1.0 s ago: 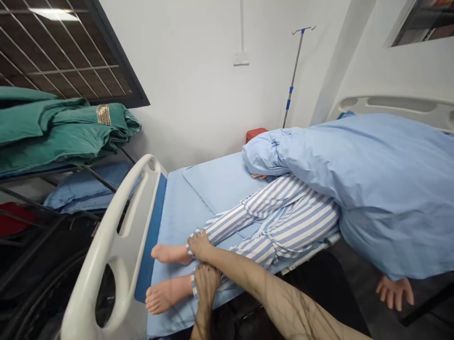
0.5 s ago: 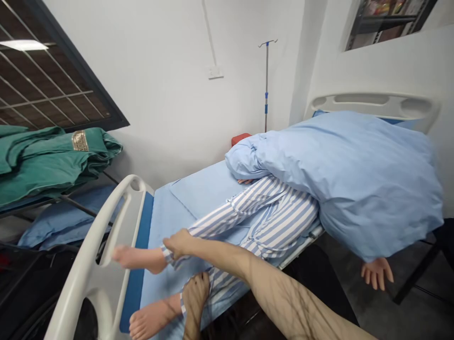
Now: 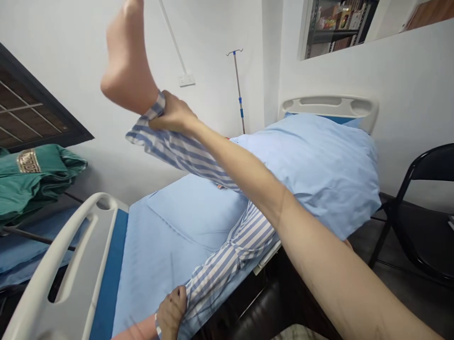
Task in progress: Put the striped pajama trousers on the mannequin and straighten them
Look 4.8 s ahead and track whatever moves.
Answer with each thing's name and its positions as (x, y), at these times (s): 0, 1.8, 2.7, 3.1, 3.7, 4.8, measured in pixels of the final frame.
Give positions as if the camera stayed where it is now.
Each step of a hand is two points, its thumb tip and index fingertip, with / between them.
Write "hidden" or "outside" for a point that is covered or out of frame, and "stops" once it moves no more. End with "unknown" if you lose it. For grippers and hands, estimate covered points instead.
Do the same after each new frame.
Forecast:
mannequin's right leg: (181, 149) (198, 246) (197, 160) (199, 165) (193, 219) (199, 220)
striped pajama trousers: (238, 208) (240, 225) (240, 212) (238, 212) (242, 216) (246, 218)
left hand: (176, 298)/(183, 297) (181, 289)/(182, 295) (182, 293)/(183, 294) (182, 290)/(184, 294) (181, 291)/(184, 296) (181, 297)/(183, 299)
right hand: (149, 120)/(159, 113) (163, 300)/(157, 287) (198, 119)/(206, 123) (157, 140)/(163, 120) (144, 256)/(140, 240) (146, 267)/(144, 246)

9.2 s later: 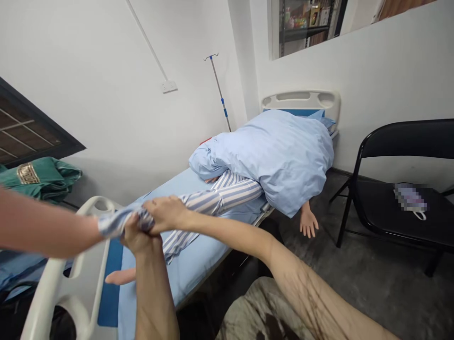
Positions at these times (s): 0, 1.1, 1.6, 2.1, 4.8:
mannequin's left leg: (181, 208) (193, 224) (205, 242) (194, 225) (189, 216)
striped pajama trousers: (209, 201) (216, 204) (219, 211) (214, 204) (212, 198)
right hand: (143, 231)/(146, 210) (156, 254)/(155, 240) (182, 279)/(176, 266) (155, 261)/(158, 241) (154, 240)/(156, 225)

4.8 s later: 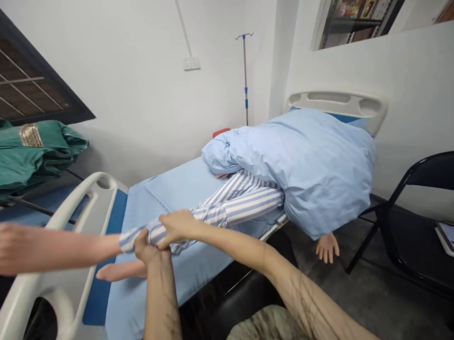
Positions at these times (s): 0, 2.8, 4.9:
mannequin's left leg: (202, 220) (213, 247) (210, 251)
striped pajama trousers: (231, 203) (230, 218) (230, 219)
left hand: (149, 227)/(150, 229) (175, 264)/(176, 259) (183, 261)/(185, 264)
right hand: (160, 244)/(164, 225) (184, 278)/(185, 256) (199, 244)/(201, 244)

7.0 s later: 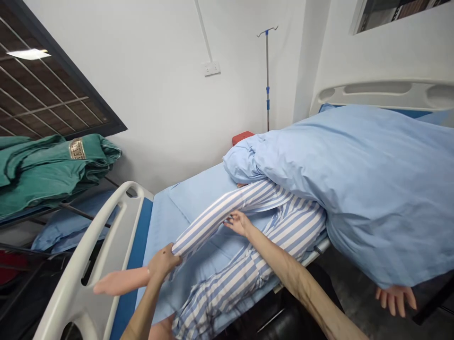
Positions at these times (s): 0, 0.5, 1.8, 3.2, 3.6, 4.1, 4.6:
mannequin's right leg: (206, 224) (227, 194) (231, 190) (216, 266) stops
mannequin's left leg: (227, 287) (227, 287) (227, 287) (227, 287) (233, 288) (230, 283) (247, 263)
striped pajama trousers: (252, 236) (260, 230) (258, 229) (254, 245) (253, 246) (257, 250) (262, 239)
left hand: (179, 258)/(178, 251) (213, 234)/(209, 229) (217, 229)/(211, 225) (212, 297)/(210, 273) (199, 316)/(201, 290) (173, 323)/(181, 290) (217, 296)/(218, 270)
right hand: (232, 214)/(232, 213) (243, 189)/(243, 186) (248, 182)/(246, 180) (281, 283)/(278, 283) (271, 286)/(271, 288) (280, 273)/(276, 269) (313, 248)/(300, 247)

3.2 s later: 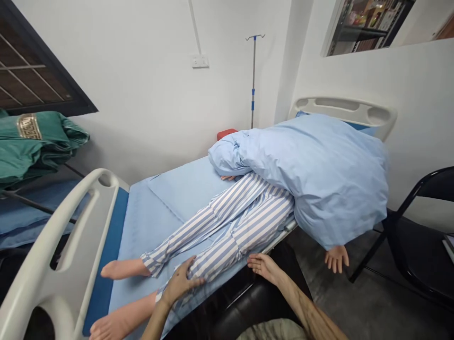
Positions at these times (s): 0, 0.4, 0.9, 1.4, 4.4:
mannequin's left leg: (216, 258) (215, 266) (218, 262) (240, 238) (225, 254)
striped pajama trousers: (234, 227) (232, 227) (236, 227) (241, 216) (240, 222)
left hand: (194, 273)/(191, 255) (180, 291)/(183, 270) (158, 290)/(165, 264) (200, 265)/(201, 246) (169, 287)/(173, 266)
right hand: (255, 255)/(252, 256) (247, 257)/(247, 259) (255, 243)/(251, 242) (279, 218)/(270, 218) (261, 239)/(260, 234)

